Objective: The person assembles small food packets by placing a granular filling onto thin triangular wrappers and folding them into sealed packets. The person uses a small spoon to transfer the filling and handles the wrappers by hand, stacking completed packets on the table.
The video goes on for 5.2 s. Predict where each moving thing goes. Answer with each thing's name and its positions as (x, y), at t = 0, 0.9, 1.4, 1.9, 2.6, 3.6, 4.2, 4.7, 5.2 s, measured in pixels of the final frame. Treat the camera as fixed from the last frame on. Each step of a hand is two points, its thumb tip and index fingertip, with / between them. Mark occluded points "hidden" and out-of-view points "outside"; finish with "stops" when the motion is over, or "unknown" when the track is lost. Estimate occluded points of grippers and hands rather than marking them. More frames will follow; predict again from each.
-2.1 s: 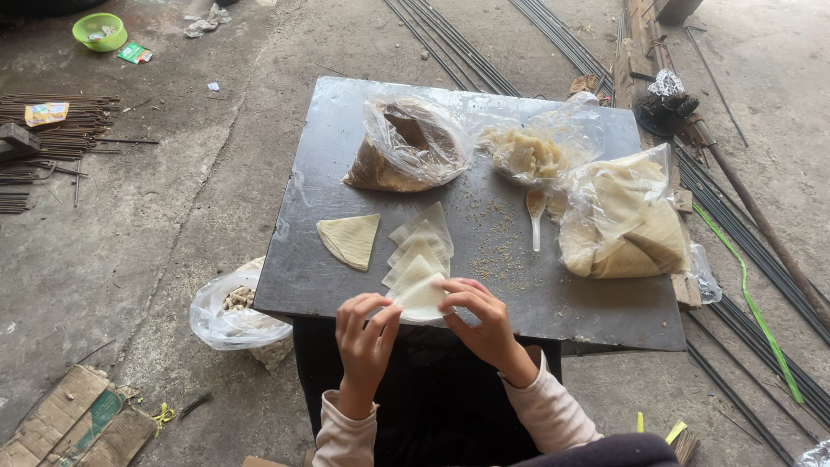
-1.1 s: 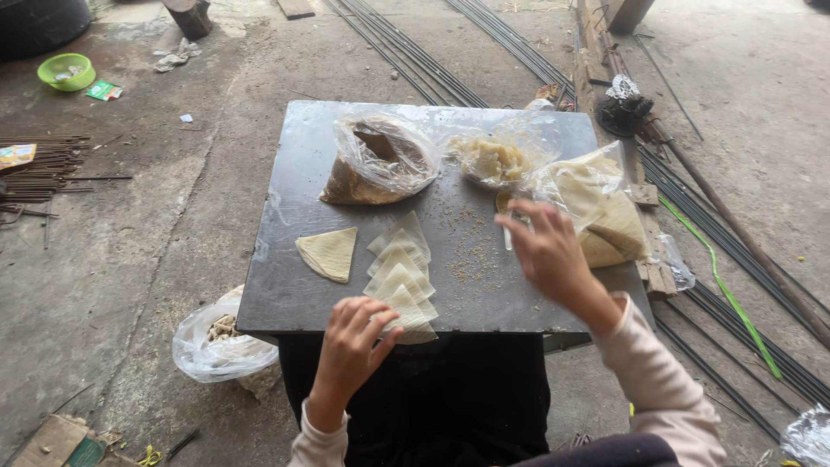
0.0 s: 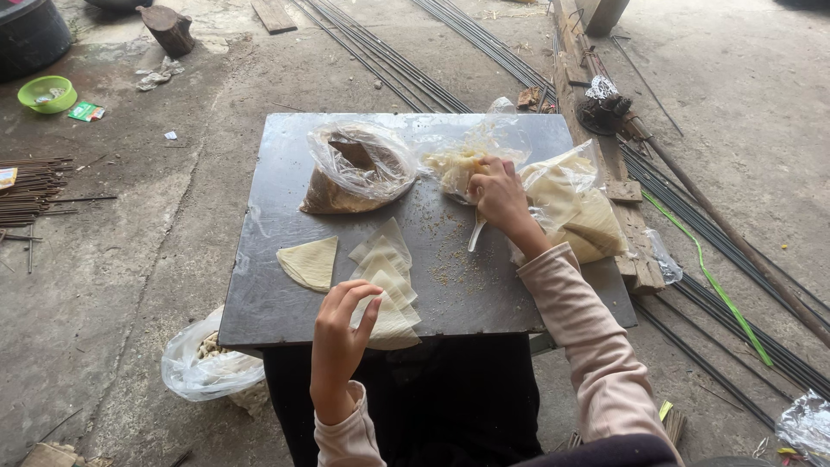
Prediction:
left hand: (380, 297)/(377, 290) (357, 304)/(353, 297) (358, 315)/(352, 303) (402, 335)/(360, 294) (404, 334)/(359, 294) unknown
right hand: (481, 193)/(473, 192) (480, 202)/(469, 202) (476, 195)/(460, 193) (411, 304)/(393, 303) (420, 300)/(390, 277) (416, 273)/(382, 255) (419, 282)/(374, 269) (417, 260)/(386, 247) (426, 245)/(381, 234)

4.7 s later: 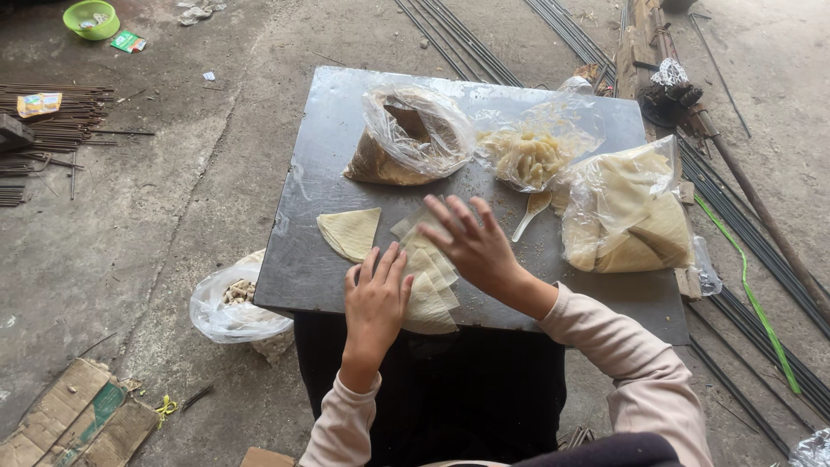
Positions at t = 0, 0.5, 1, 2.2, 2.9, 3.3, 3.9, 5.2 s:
small plastic spoon: (532, 211) (532, 211) (532, 211) (534, 217) (467, 155) (430, 122) (431, 302) (438, 294)
left hand: (412, 277)/(402, 254) (400, 260)/(401, 247) (401, 259)/(400, 246) (402, 260)/(400, 249) (407, 328)/(405, 316) (408, 327)/(411, 322) (407, 322)/(410, 322) (421, 317)/(415, 312)
right hand: (452, 240)/(424, 223) (462, 225)/(418, 209) (457, 221)/(417, 208) (539, 228)/(535, 222) (394, 140)/(387, 141) (457, 123)/(445, 123) (460, 286)/(450, 285) (466, 290)/(454, 285)

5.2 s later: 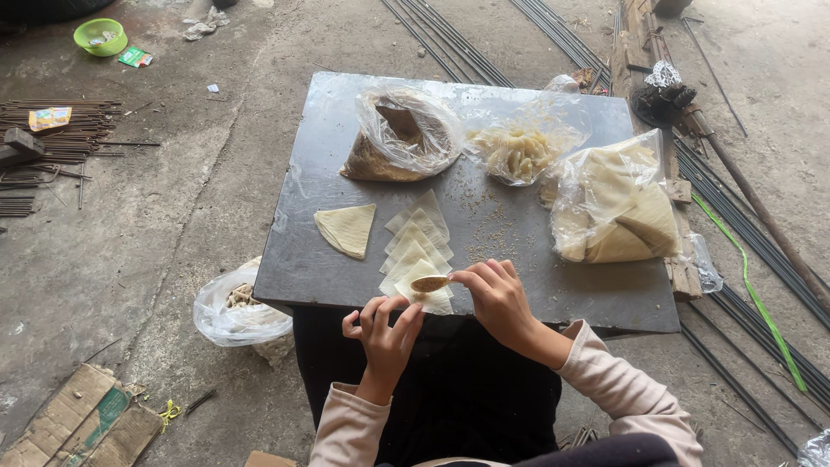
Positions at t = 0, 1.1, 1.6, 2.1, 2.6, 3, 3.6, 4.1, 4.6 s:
small plastic spoon: (438, 282) (439, 283) (477, 259) (491, 258) stops
right hand: (467, 281)/(454, 277) (469, 284)/(456, 278) (499, 259)/(491, 254) (449, 326)/(453, 310) (428, 323)/(436, 292) (429, 324)/(436, 290) (431, 324)/(436, 296) (432, 318)/(436, 308) (434, 320)/(435, 306)

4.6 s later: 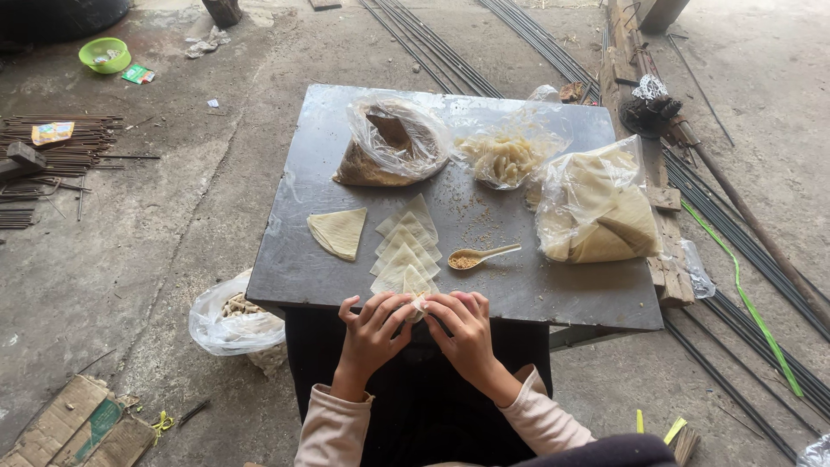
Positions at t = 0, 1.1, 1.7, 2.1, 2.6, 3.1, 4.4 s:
left hand: (412, 316)/(410, 308) (411, 308)/(413, 296) (411, 299)/(410, 290) (413, 298)/(409, 288) (412, 295)/(409, 284) (412, 301)/(408, 293) (414, 306)/(405, 297)
right hand: (426, 317)/(426, 302) (418, 304)/(420, 296) (422, 299)/(416, 287) (427, 296)/(415, 283) (424, 292)/(415, 277) (418, 298)/(416, 286) (404, 294)/(406, 260)

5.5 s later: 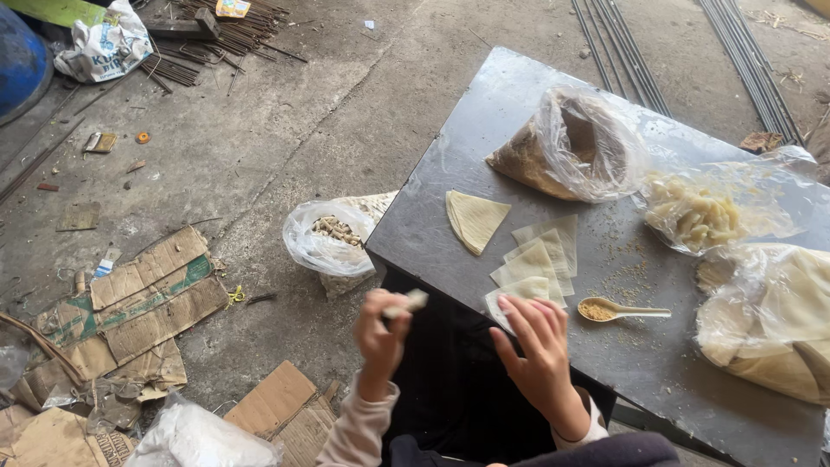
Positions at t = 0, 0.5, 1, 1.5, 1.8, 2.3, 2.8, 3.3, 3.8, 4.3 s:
thin triangular wrapper: (406, 304) (307, 274) hidden hidden hidden hidden hidden hidden hidden hidden
plastic bag of rolled packets: (336, 237) (336, 237) (251, 276) (260, 252) (295, 250) (335, 304) (334, 307) (328, 315) (337, 307) (336, 312)
left hand: (406, 308)/(397, 297) (318, 265)/(306, 265) (273, 302)/(247, 308) (245, 303)/(251, 302) (271, 314)/(278, 293) (289, 344)/(298, 334) (309, 347)/(299, 351) (356, 329)/(334, 318) (392, 307)/(392, 297) (377, 336)/(359, 318)
right hand: (495, 327)/(502, 302) (494, 332)/(483, 324) (480, 341)/(469, 334) (493, 352)/(486, 336) (480, 329)/(472, 318) (488, 324)/(478, 318) (509, 323)/(496, 318) (513, 322)/(500, 319) (508, 317)/(494, 312) (510, 317)/(495, 307)

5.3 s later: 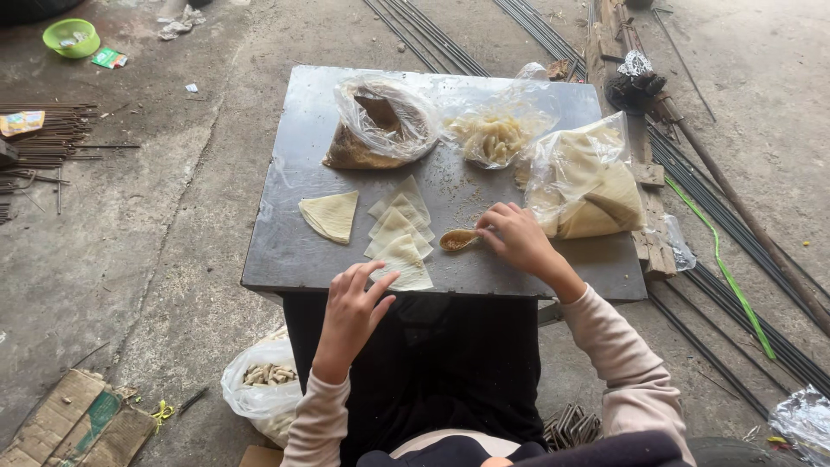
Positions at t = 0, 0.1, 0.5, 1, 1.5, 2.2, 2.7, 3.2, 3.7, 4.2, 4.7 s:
small plastic spoon: (472, 237) (478, 232) (487, 175) (445, 138) (431, 139) (451, 245) (447, 287) (454, 284) (495, 261) stops
thin triangular wrapper: (402, 265) (410, 262) (427, 267) (447, 277) (444, 275) (433, 274) (435, 282) (439, 287) (440, 289) (432, 288) (429, 279)
left hand: (392, 298)/(394, 274) (400, 290)/(403, 267) (408, 289)/(407, 279) (433, 302)/(430, 295) (432, 295)/(428, 288) (419, 292)/(415, 286) (423, 305)/(417, 300) (424, 307)/(420, 301) (428, 316)/(428, 293) (426, 315)/(429, 300) (425, 305)/(429, 293)
right hand: (482, 234)/(484, 228) (486, 224)/(487, 221) (500, 173)/(499, 172) (448, 142)/(455, 148) (436, 146)/(440, 153) (468, 238)/(465, 236) (465, 286)/(461, 281) (471, 280)/(470, 275) (493, 277)/(500, 267) (445, 316)/(443, 293) (435, 310)/(435, 289)

